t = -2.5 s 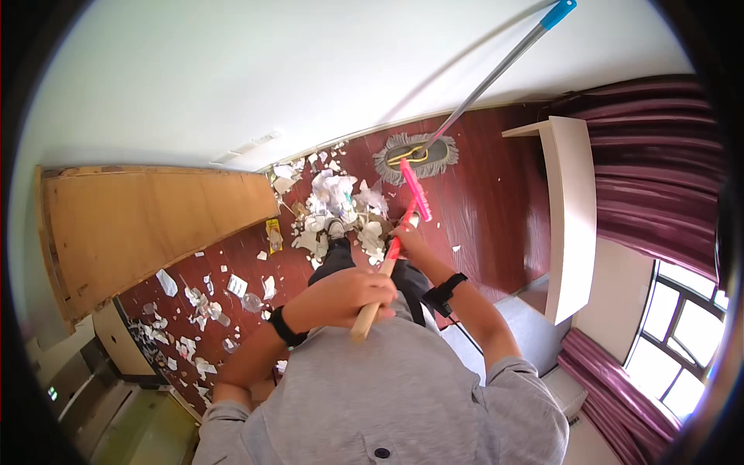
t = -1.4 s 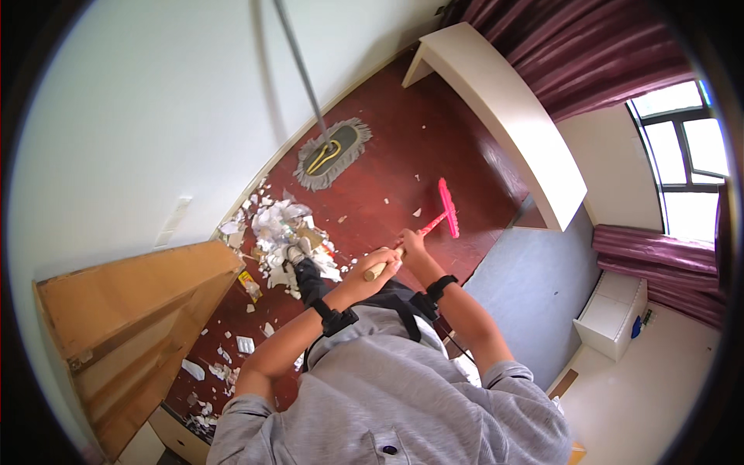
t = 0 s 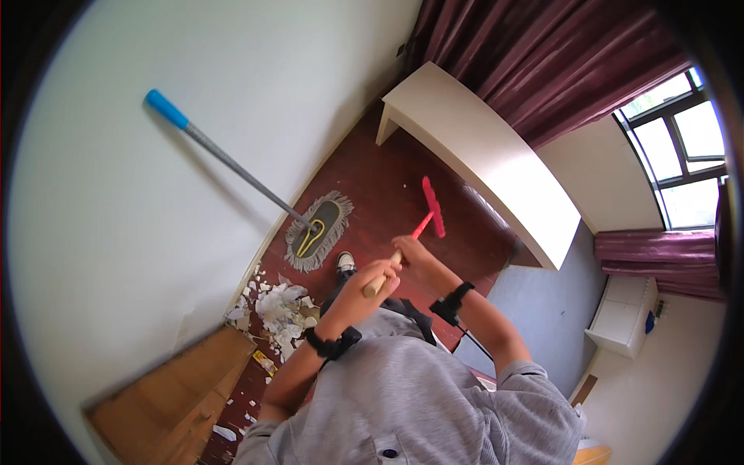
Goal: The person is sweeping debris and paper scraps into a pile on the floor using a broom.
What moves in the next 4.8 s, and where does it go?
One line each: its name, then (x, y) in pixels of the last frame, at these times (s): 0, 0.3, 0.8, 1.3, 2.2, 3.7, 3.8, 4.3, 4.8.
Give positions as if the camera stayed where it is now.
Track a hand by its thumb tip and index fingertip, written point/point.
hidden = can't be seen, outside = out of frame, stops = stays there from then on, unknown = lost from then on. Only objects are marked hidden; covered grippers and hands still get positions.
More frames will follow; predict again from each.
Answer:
pink broom with wooden handle: (421, 227) (419, 192) (435, 211) (422, 286) (437, 312) (455, 308) (452, 304) (423, 242) (427, 215)
left hand: (395, 284)/(394, 281) (416, 258)/(414, 243) (446, 293)/(439, 277) (483, 356)/(478, 354) (463, 402)/(459, 399) (529, 371)/(522, 374) (530, 367)/(523, 370) (510, 278)/(496, 277) (501, 235)/(492, 240)
right hand: (395, 244)/(390, 241) (407, 216)/(409, 210) (408, 243)/(407, 240) (412, 314)/(411, 313) (425, 312)/(425, 310) (442, 324)/(439, 326) (441, 324)/(436, 325) (430, 259)/(423, 261) (425, 236)/(424, 240)

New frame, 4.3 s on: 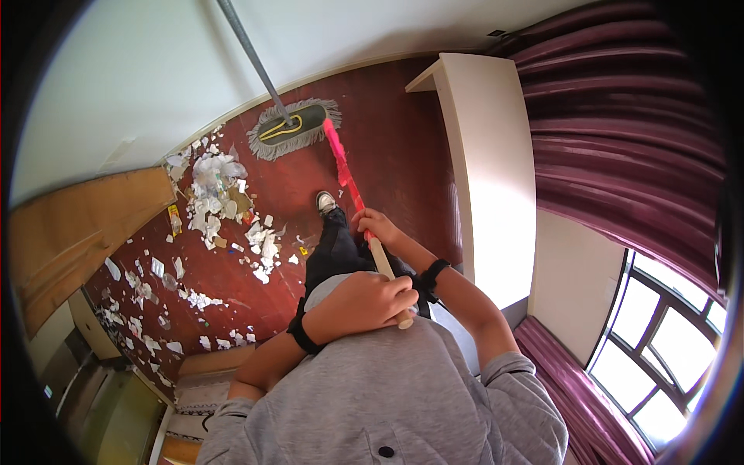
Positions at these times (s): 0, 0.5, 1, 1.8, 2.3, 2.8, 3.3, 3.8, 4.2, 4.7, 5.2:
pink broom with wooden handle: (359, 206) (383, 182) (394, 179) (382, 152) (405, 259) (416, 335) (437, 328) (334, 259) (226, 252) (285, 316) (243, 292)
left hand: (410, 313)/(397, 301) (436, 264)/(422, 262) (472, 261)/(461, 259) (407, 214)/(408, 211) (453, 308)/(455, 303) (489, 337)/(488, 345) (443, 313)/(447, 321) (291, 220)/(285, 232) (198, 206)/(199, 223) (236, 268)/(231, 280) (196, 246)/(190, 248)
right hand: (359, 226)/(353, 222) (372, 201)/(368, 203) (389, 201)/(391, 203) (382, 177)/(387, 178) (418, 261)/(421, 254) (431, 309)/(431, 303) (438, 296)/(437, 292) (330, 217)/(335, 222) (242, 213)/(252, 215) (293, 287)/(298, 292) (239, 253)/(243, 258)

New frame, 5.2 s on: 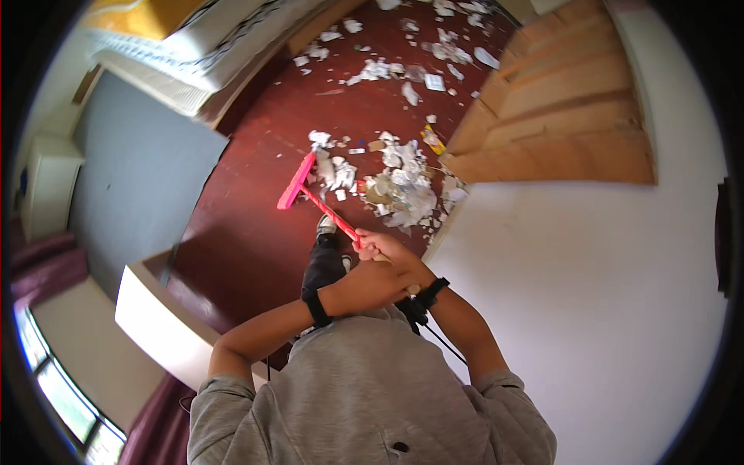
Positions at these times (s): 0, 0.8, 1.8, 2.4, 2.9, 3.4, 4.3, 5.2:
pink broom with wooden handle: (341, 223) (420, 199) (488, 192) (450, 26) (372, 23) (403, 31) outside outside
left hand: (406, 294)/(411, 286) (446, 265)/(448, 254) (528, 240)/(529, 233) (486, 40)/(484, 30) (416, 37)/(408, 32) (450, 28)/(448, 32) outside outside
right hand: (362, 242)/(355, 235) (403, 216)/(397, 205) (467, 205)/(464, 206) (429, 53)/(427, 55) (363, 52)/(365, 54) (397, 63)/(400, 69) outside (382, 20)/(386, 23)

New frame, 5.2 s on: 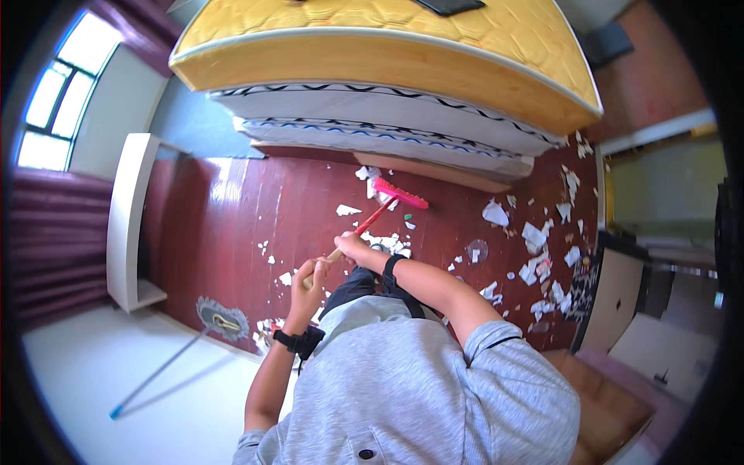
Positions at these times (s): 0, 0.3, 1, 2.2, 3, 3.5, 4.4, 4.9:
pink broom with wooden handle: (365, 226) (354, 234) (284, 281) (308, 252) (323, 233) (210, 347) (239, 233) (197, 314)
left hand: (323, 264)/(326, 276) (353, 293)/(349, 295) (288, 338)/(285, 342) (302, 296)/(304, 301) (328, 286)/(323, 288) (217, 358)/(217, 367) (227, 277)/(231, 275) (197, 337)/(198, 341)
right hand: (338, 240)/(339, 245) (341, 249)/(342, 253) (292, 299)/(295, 301) (309, 270)/(312, 274) (325, 252)/(328, 257) (235, 355)/(242, 355) (256, 254)/(260, 259) (229, 330)/(239, 326)

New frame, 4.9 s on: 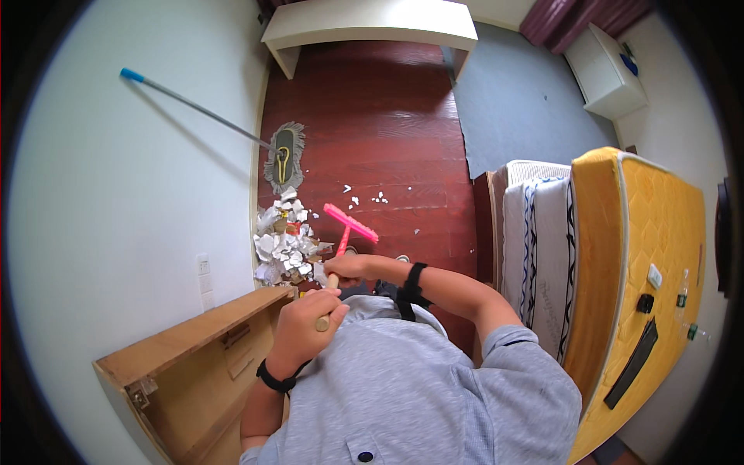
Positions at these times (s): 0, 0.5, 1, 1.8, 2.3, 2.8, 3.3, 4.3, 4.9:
pink broom with wooden handle: (342, 248) (350, 204) (250, 230) (345, 214) (372, 322) (427, 362) (372, 359) (335, 291) (314, 286)
left hand: (342, 309)/(337, 309) (309, 241)/(311, 243) (253, 258)/(244, 260) (318, 240)/(314, 244) (362, 388)/(351, 374) (394, 382)/(394, 378) (355, 422)/(348, 413) (289, 318)/(285, 321) (296, 347)/(288, 343)
right hand: (325, 271)/(335, 285) (335, 222)/(338, 232) (259, 255)/(265, 262) (329, 224)/(329, 228) (350, 326)/(348, 330) (398, 342)/(400, 338) (354, 352)/(350, 362) (313, 290)/(305, 297) (315, 294)/(314, 305)

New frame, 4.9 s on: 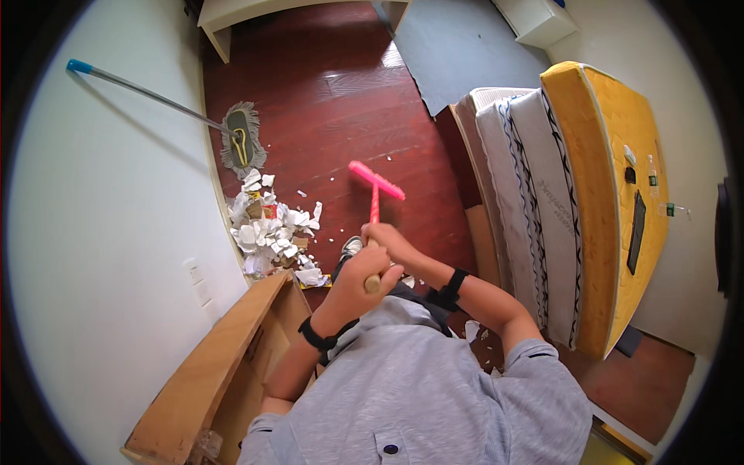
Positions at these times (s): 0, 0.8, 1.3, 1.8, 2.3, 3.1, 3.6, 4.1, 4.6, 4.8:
pink broom with wooden handle: (374, 216) (302, 267) (453, 271) (505, 363) (496, 412) (520, 427) (570, 400) (605, 374) (622, 352) (629, 343)
left hand: (398, 280)/(383, 283) (343, 315)/(329, 326) (466, 350)/(442, 353) (480, 435)/(483, 427) outside/(508, 456) (558, 440)/(559, 433) (578, 422)/(581, 418) (609, 396)/(612, 391) (626, 370)/(627, 366) (633, 363)/(634, 359)
right hand: (362, 235)/(363, 249) (293, 283)/(301, 295) (411, 265)/(403, 264) (473, 343)/(471, 342) (470, 387)/(470, 386) (489, 414)/(488, 416) (553, 387)/(552, 387) (593, 366)/(592, 363) (613, 346)/(610, 350) (619, 340)/(616, 343)

